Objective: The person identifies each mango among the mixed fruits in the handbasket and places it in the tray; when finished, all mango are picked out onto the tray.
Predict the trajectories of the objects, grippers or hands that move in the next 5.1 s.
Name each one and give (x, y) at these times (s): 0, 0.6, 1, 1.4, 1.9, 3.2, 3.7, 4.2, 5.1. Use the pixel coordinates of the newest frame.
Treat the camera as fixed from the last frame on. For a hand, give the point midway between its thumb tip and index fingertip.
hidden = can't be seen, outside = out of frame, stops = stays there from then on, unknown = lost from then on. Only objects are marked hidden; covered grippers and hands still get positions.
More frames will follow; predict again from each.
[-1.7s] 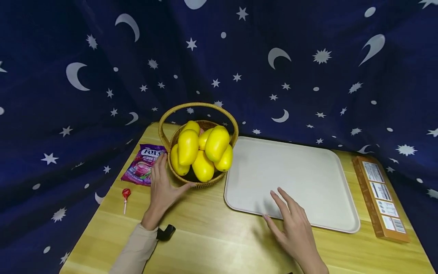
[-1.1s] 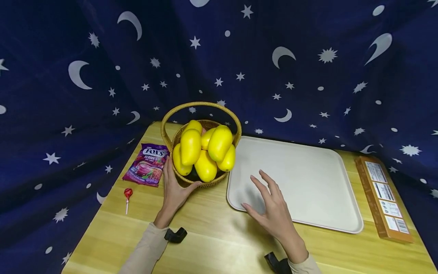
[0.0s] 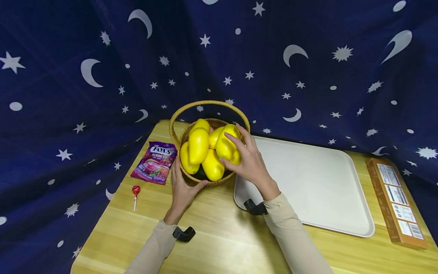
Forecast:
yellow mango: (227, 142) (229, 142) (235, 147) (246, 156) (264, 156) (256, 151) (257, 151) (259, 151) (262, 152)
right hand: (227, 148) (226, 150) (231, 156) (244, 166) (264, 163) (256, 156) (257, 157) (260, 154) (237, 160)

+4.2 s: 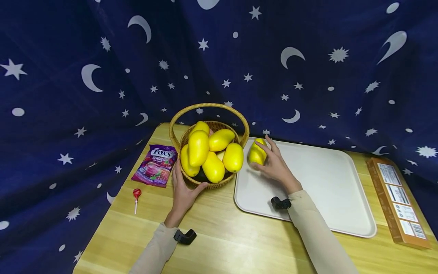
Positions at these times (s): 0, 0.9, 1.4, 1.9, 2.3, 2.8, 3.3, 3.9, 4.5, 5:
yellow mango: (233, 158) (233, 158) (233, 157) (234, 159) (238, 162) (244, 164) (253, 164) (268, 160) (282, 158) (281, 158)
right hand: (259, 155) (237, 162) (232, 162) (234, 167) (238, 170) (245, 173) (255, 172) (269, 167) (285, 162) (285, 162)

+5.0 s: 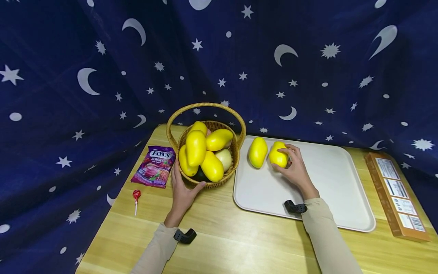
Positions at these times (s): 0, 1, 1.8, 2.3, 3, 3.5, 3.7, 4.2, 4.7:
right hand: (282, 159) (283, 159) (284, 161) (281, 158) (236, 168) (215, 169) (213, 169) (211, 171) (215, 173)

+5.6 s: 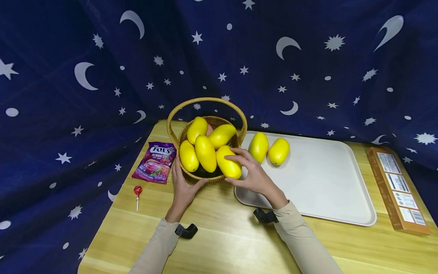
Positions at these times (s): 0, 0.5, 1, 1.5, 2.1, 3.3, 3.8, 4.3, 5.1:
yellow mango: (229, 162) (237, 160) (247, 160) (270, 157) (298, 154) stops
right hand: (230, 170) (239, 168) (250, 168) (272, 164) (301, 159) (305, 156) (305, 156) (305, 156) (261, 163)

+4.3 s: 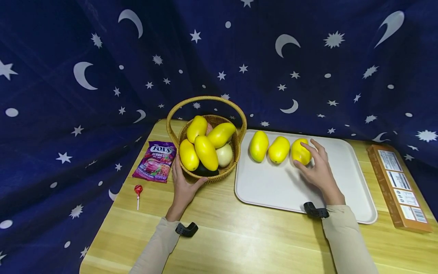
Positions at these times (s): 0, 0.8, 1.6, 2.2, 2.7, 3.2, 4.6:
yellow mango: (206, 153) (206, 153) (206, 153) (206, 152) (207, 152) (209, 154) (245, 168)
right hand: (305, 154) (260, 161) (225, 163) (212, 159) (212, 159) (211, 160) (248, 175)

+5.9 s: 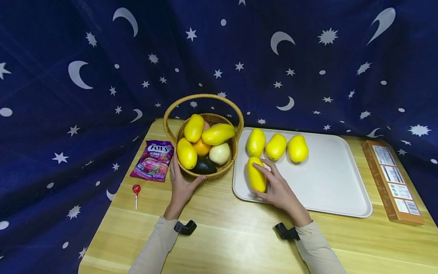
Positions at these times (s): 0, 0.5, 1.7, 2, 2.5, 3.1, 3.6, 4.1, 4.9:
yellow mango: (257, 175) (255, 174) (250, 174) (249, 174) (245, 176) stops
right hand: (258, 180) (255, 181) (256, 181) (256, 181) (256, 173) (229, 156) (223, 145) (214, 140) (213, 142)

